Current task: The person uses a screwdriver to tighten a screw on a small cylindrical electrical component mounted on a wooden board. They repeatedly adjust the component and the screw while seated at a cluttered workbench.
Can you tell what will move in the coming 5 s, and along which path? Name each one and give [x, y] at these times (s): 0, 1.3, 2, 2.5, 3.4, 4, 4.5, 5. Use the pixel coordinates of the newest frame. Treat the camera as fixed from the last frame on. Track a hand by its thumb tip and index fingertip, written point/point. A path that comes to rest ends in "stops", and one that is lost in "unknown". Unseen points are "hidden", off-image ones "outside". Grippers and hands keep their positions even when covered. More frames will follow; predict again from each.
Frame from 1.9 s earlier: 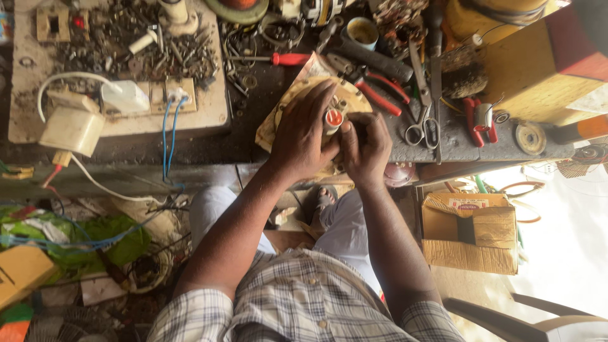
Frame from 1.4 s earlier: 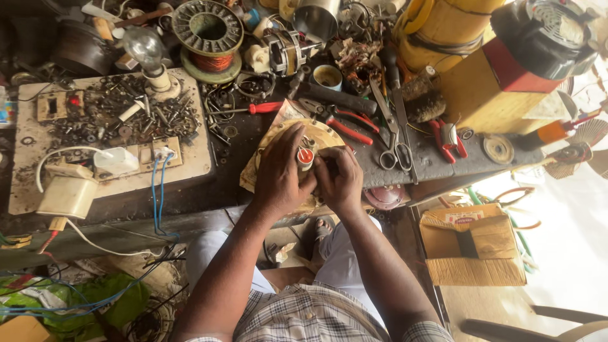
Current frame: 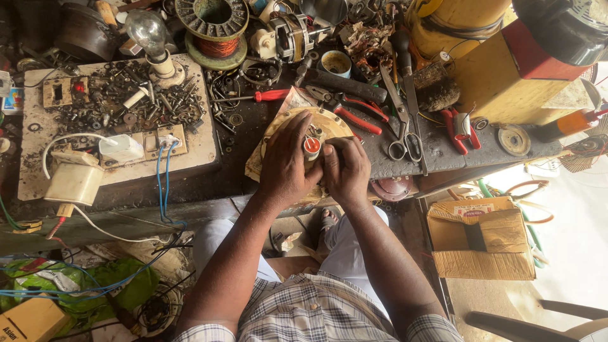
left hand: [322, 159]/[305, 113] [319, 159]/[305, 114] [321, 159]/[305, 113] [320, 158]/[304, 114] [320, 159]/[305, 115] [323, 162]/[298, 114] [314, 175]/[310, 144] [317, 179]/[313, 149]
right hand: [325, 146]/[330, 143] [325, 145]/[329, 144] [322, 147]/[329, 144] [324, 146]/[329, 144] [327, 149]/[334, 145] [343, 150]/[347, 148] [223, 148]/[224, 139] [208, 113]/[206, 108]

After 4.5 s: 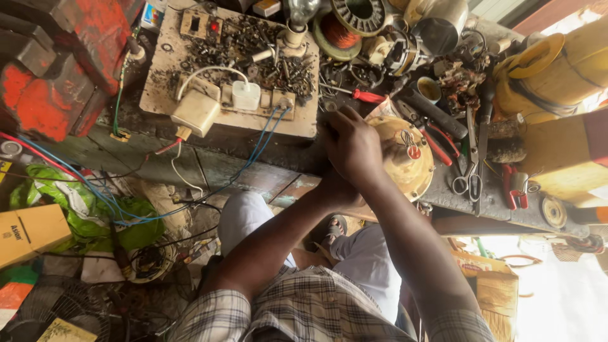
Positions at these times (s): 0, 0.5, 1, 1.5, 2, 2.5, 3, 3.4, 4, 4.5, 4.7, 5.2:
left hand: [380, 181]/[391, 152] [388, 185]/[397, 157] [391, 192]/[396, 166] [392, 195]/[394, 171] [391, 197]/[393, 177] [390, 199]/[392, 176] [389, 200]/[394, 176] [387, 204]/[393, 179] [388, 199]/[395, 171] [393, 200]/[395, 165] [390, 201]/[395, 166] [391, 194]/[393, 173]
right hand: [321, 128]/[324, 121] [312, 92]/[312, 87] [306, 98]/[308, 92] [324, 84]/[327, 83] [346, 116]/[351, 105] [345, 114]/[353, 100] [343, 116]/[350, 101] [320, 126]/[329, 105] [322, 81]/[320, 77] [315, 87]/[310, 79] [313, 85]/[307, 77] [313, 69]/[314, 70]

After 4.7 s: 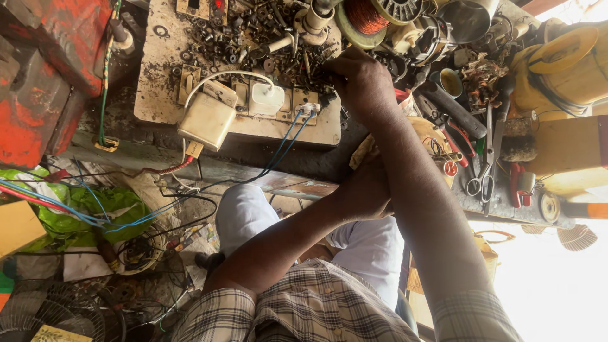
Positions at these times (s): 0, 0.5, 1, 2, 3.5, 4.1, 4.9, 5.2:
small cylindrical capacitor with red top: [447, 168] [447, 168] [447, 168] [437, 166] [429, 164] [431, 164] [431, 165] [426, 162]
round cream fan motor housing: [427, 157] [427, 158] [415, 166] [413, 158] [405, 158] stops
left hand: [409, 207]/[417, 172] [411, 201]/[415, 179] [406, 197]/[413, 160] [406, 168]/[407, 143] [399, 169]/[391, 150] [401, 171]/[393, 149] [401, 172]/[394, 151] [397, 171]/[389, 147]
right hand: [330, 76]/[324, 67] [333, 59]/[334, 59] [444, 203]/[442, 201] [424, 165]/[434, 161] [419, 178]/[444, 167] [423, 168]/[433, 163] [425, 165]/[434, 157] [423, 162]/[430, 155]

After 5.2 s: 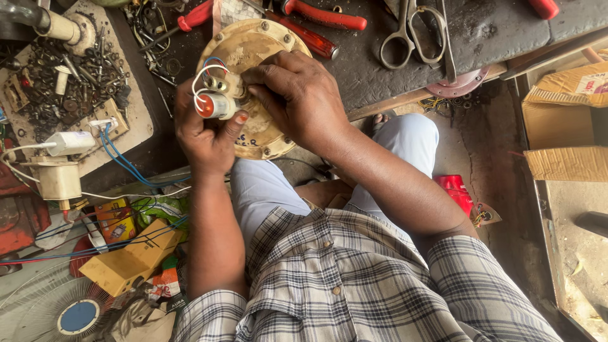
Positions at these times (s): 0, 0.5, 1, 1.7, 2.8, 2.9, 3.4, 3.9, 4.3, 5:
small cylindrical capacitor with red top: [214, 105] [215, 102] [214, 104] [213, 103] [228, 100] [231, 98] [256, 87] [258, 90] [259, 95] [251, 97]
left hand: [249, 112]/[225, 91] [247, 114]/[226, 89] [250, 116]/[228, 93] [249, 116]/[226, 94] [257, 115]/[235, 92] [261, 114]/[236, 92] [269, 107]/[244, 82] [266, 110]/[243, 83] [265, 117]/[245, 86] [259, 115]/[243, 88]
right hand: [251, 90]/[249, 76] [246, 85]/[246, 69] [246, 86]/[245, 72] [257, 99]/[249, 87] [250, 97]/[256, 82] [252, 95]/[260, 81] [273, 85]/[276, 77] [287, 80]/[291, 72] [289, 87]/[293, 80] [269, 91]/[277, 81]

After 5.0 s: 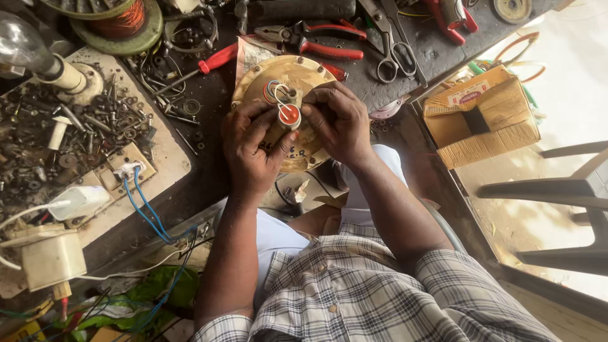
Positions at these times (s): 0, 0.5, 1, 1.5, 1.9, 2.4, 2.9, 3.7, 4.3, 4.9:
right hand: [303, 109]/[311, 100] [300, 111]/[309, 103] [301, 105]/[307, 101] [303, 108]/[307, 100] [303, 108]/[309, 97] [302, 107]/[309, 98] [302, 106]/[308, 99] [304, 108]/[310, 99] [302, 107]/[306, 99] [316, 93]/[317, 85]

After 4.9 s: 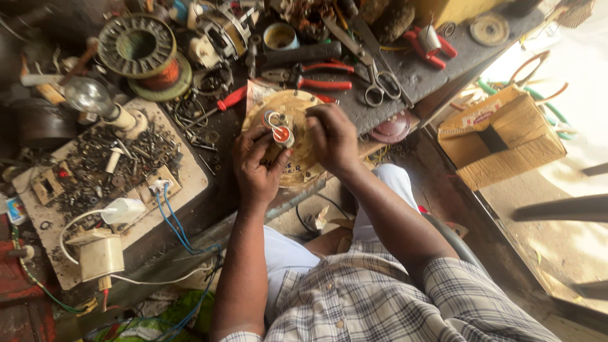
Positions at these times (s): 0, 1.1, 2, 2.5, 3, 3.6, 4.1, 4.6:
green-handled screwdriver: hidden hidden hidden hidden hidden [362, 116] [341, 144] [336, 143]
hammer with black handle: [296, 55] [296, 55] [296, 55] [289, 62] [284, 73] stops
left hand: [292, 149]/[278, 134] [287, 150]/[275, 134] [307, 130]/[284, 106] [310, 129]/[288, 103] [309, 128]/[288, 101] [304, 130]/[285, 108] [300, 131]/[281, 108] [298, 132]/[281, 108]
right hand: [311, 119]/[311, 112] [325, 105]/[324, 91] [330, 74]/[332, 47] [315, 62]/[312, 44] [317, 60]/[303, 47] [359, 118]/[362, 111] [339, 149]/[342, 137] [332, 147]/[334, 136]

